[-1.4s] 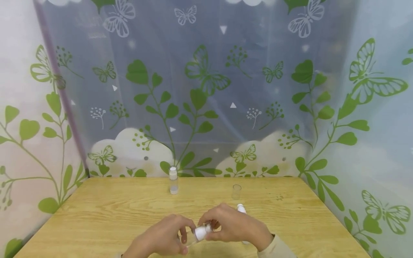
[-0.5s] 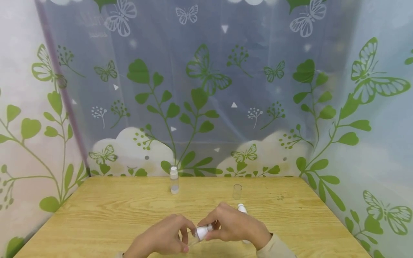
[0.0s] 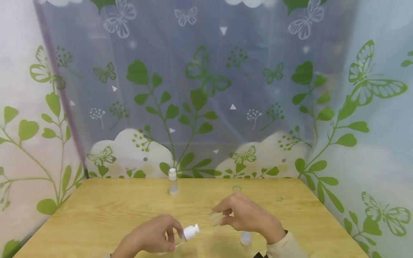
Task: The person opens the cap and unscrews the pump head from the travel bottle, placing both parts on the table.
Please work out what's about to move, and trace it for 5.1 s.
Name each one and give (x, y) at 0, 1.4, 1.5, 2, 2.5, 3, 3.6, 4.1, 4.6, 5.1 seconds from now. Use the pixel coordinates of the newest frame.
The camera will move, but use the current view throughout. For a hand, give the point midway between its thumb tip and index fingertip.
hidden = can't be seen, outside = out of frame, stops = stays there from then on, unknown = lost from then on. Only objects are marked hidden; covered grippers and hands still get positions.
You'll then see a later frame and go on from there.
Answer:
clear plastic cap: (216, 219) (216, 227) (215, 226) (218, 214) (217, 204) (218, 196) hidden hidden hidden hidden
right hand: (214, 215) (214, 223) (214, 221) (217, 211) (217, 200) (216, 194) (218, 189) stops

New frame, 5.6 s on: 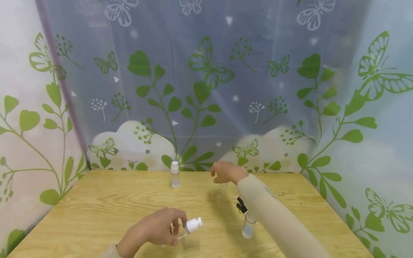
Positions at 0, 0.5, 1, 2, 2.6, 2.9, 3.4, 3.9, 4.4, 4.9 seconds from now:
clear travel bottle body: (180, 231) (181, 232) (183, 234) (184, 237) (185, 237) stops
white pump head: (194, 224) (195, 225) (197, 227) (197, 231) (199, 230) stops
left hand: (183, 231) (184, 231) (185, 233) (187, 235) stops
right hand: (213, 177) (206, 192) (198, 211) (197, 223) (196, 226) stops

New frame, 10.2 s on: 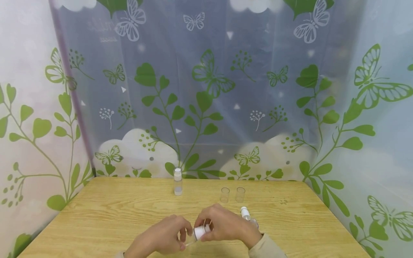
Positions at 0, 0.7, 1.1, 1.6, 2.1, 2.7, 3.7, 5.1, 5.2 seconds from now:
right hand: (198, 230) (196, 219) (197, 221) (197, 223) (198, 224) (197, 218) (197, 221) stops

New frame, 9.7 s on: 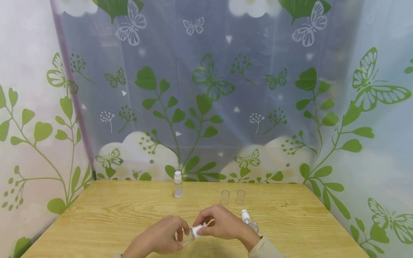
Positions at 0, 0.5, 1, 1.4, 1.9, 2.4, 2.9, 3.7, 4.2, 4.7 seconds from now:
white pump head: (199, 230) (199, 230) (199, 230) (199, 230) (199, 230) (199, 228) (201, 225) (207, 223) stops
right hand: (196, 225) (197, 226) (196, 226) (195, 219) (195, 224) (195, 224) (197, 222) (202, 219) stops

